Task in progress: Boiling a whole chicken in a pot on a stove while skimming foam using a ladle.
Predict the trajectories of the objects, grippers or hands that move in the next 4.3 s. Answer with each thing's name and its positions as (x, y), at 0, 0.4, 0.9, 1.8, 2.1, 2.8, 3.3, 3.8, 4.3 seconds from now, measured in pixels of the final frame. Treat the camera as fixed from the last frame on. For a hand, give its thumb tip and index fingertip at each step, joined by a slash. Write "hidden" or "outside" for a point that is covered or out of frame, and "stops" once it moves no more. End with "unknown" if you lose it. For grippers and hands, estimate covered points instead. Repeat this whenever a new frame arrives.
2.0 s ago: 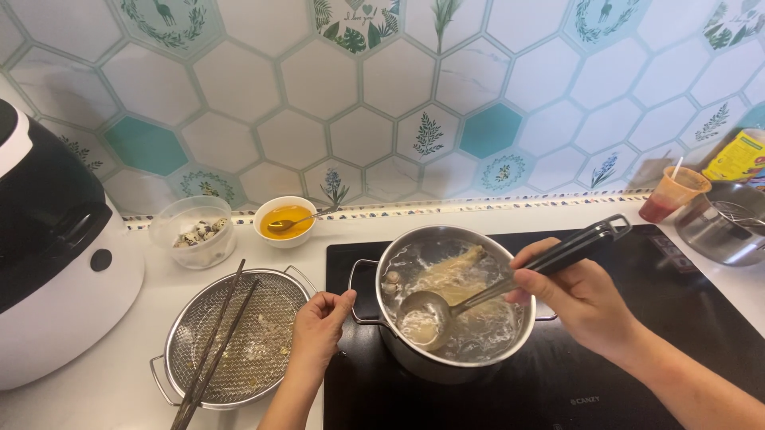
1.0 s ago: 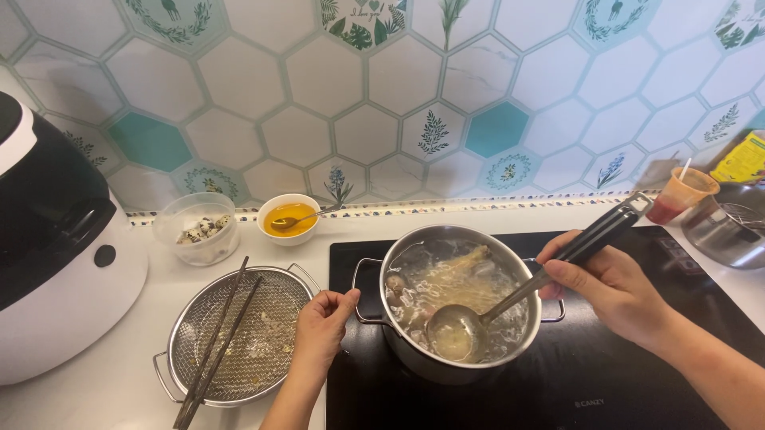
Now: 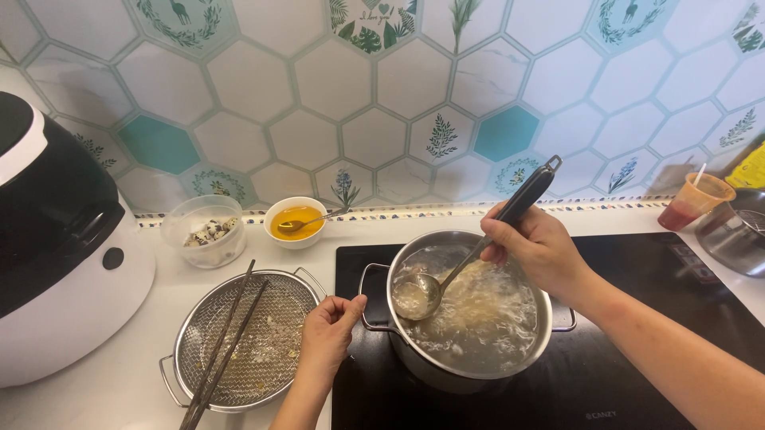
steel ladle with black handle: (478, 248) (482, 235) (501, 227) (556, 228) (564, 235) (563, 241) (571, 237) (460, 218) (289, 334)
left hand: (361, 298)/(356, 312) (361, 299)/(356, 311) (361, 299)/(355, 312) (360, 298)/(355, 311) (360, 301)/(358, 320) outside (347, 323)/(355, 314) (368, 308)/(374, 314) (370, 317)/(363, 301)
right hand: (493, 224)/(485, 224) (499, 208)/(493, 210) (518, 202)/(513, 208) (578, 206)/(569, 214) (592, 212)/(580, 218) (589, 220)/(576, 224) (601, 214)/(588, 220) (485, 188)/(480, 197) (305, 345)/(288, 323)

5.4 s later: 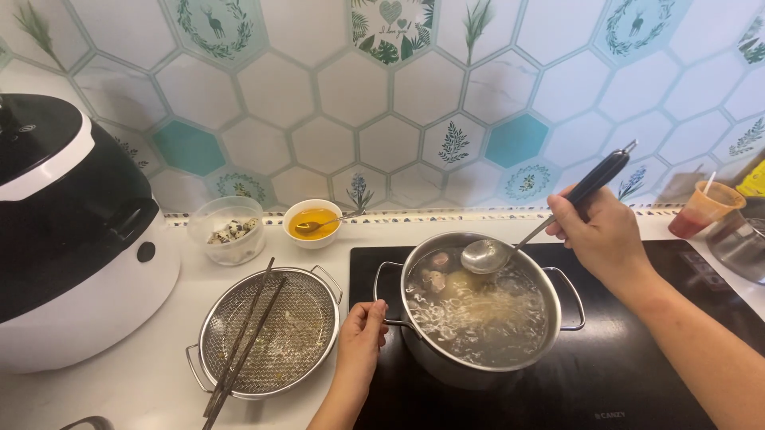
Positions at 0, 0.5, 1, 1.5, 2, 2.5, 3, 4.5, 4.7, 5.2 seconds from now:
steel ladle with black handle: (544, 225) (510, 223) (495, 238) (485, 249) (484, 272) (483, 285) (527, 303) (510, 258) (524, 233) (545, 223)
right hand: (554, 199)/(558, 202) (516, 204)/(520, 204) (499, 225)/(500, 224) (492, 242)/(493, 233) (492, 272)/(492, 259) (488, 289)/(490, 276) (537, 305)/(529, 295) (533, 249)/(522, 242) (546, 221)/(535, 215) (560, 204)/(556, 205)

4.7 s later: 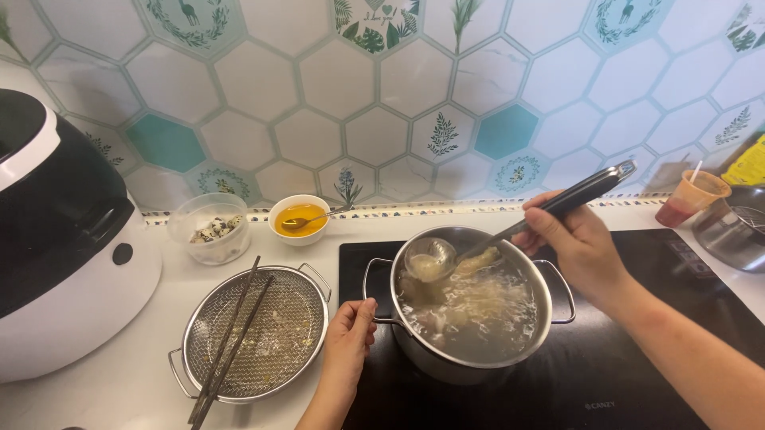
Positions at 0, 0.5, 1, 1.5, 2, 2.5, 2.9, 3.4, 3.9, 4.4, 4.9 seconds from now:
steel ladle with black handle: (515, 228) (535, 218) (495, 225) (485, 242) (530, 286) (561, 241) (379, 249) (345, 267) (587, 293) (580, 288) (552, 248)
left hand: (371, 301)/(375, 313) (371, 301)/(375, 313) (372, 301)/(375, 313) (371, 301)/(374, 312) (369, 300)/(374, 312) (370, 300)/(373, 314) (370, 302)/(373, 317) (364, 301)/(367, 314) (367, 303)/(357, 279) stops
right hand: (537, 216)/(526, 210) (551, 198)/(546, 199) (508, 206)/(502, 207) (498, 231)/(491, 226) (558, 276)/(542, 267) (590, 219)/(577, 217) (397, 234)/(392, 227) (358, 283)/(352, 267) (599, 308)/(594, 291) (606, 271)/(594, 272) (560, 268)/(561, 251)

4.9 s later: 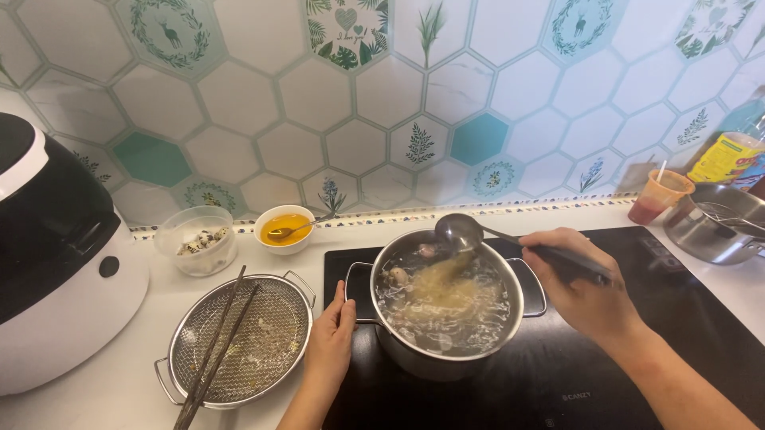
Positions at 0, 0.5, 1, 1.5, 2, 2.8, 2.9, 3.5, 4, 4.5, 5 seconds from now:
steel ladle with black handle: (518, 240) (556, 288) (522, 272) (521, 239) (552, 291) (544, 235) (545, 233) (554, 281) (522, 278) (518, 248) (527, 318)
right hand: (526, 259)/(526, 243) (568, 289)/(563, 276) (544, 255)/(534, 253) (532, 258)/(529, 241) (572, 281)/(564, 273) (554, 238)/(551, 227) (554, 248)/(554, 233) (566, 286)/(561, 271) (545, 255)/(537, 257) (530, 267)/(523, 250) (537, 345)/(524, 331)

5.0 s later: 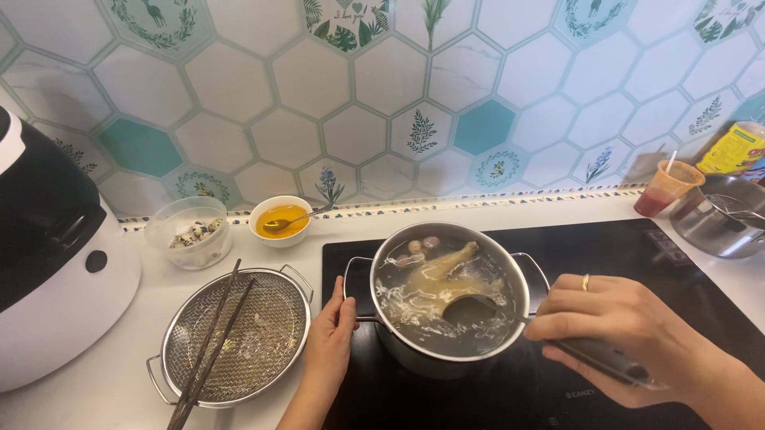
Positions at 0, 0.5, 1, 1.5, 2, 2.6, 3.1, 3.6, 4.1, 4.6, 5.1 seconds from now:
steel ladle with black handle: (538, 324) (511, 353) (510, 320) (522, 281) (528, 288) (520, 250) (542, 236) (547, 278) (530, 245) (547, 254) (548, 283)
right hand: (548, 351)/(534, 338) (536, 386)/(509, 362) (527, 336)/(517, 320) (547, 270)/(528, 266) (542, 293)/(533, 275) (544, 241)/(532, 235) (553, 256)/(549, 238) (562, 262)/(553, 259) (551, 236)/(540, 231) (564, 277)/(555, 256) (563, 269)/(555, 263)

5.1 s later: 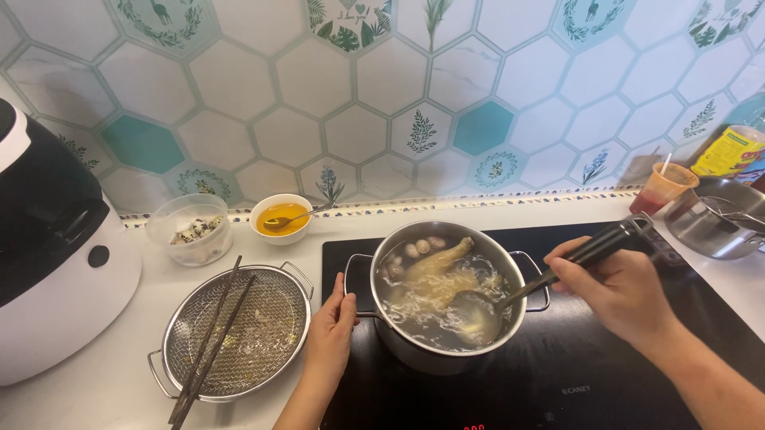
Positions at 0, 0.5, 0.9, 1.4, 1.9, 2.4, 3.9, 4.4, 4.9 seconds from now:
steel ladle with black handle: (546, 278) (534, 260) (516, 233) (555, 253) (536, 270) (537, 224) (537, 226) (563, 249) (534, 270)
right hand: (560, 265)/(553, 259) (556, 237)/(544, 241) (525, 246)/(522, 229) (568, 261)/(560, 244) (563, 243)/(548, 249) (551, 221)/(545, 212) (551, 226)/(544, 215) (576, 262)/(571, 243) (561, 241)/(550, 249)

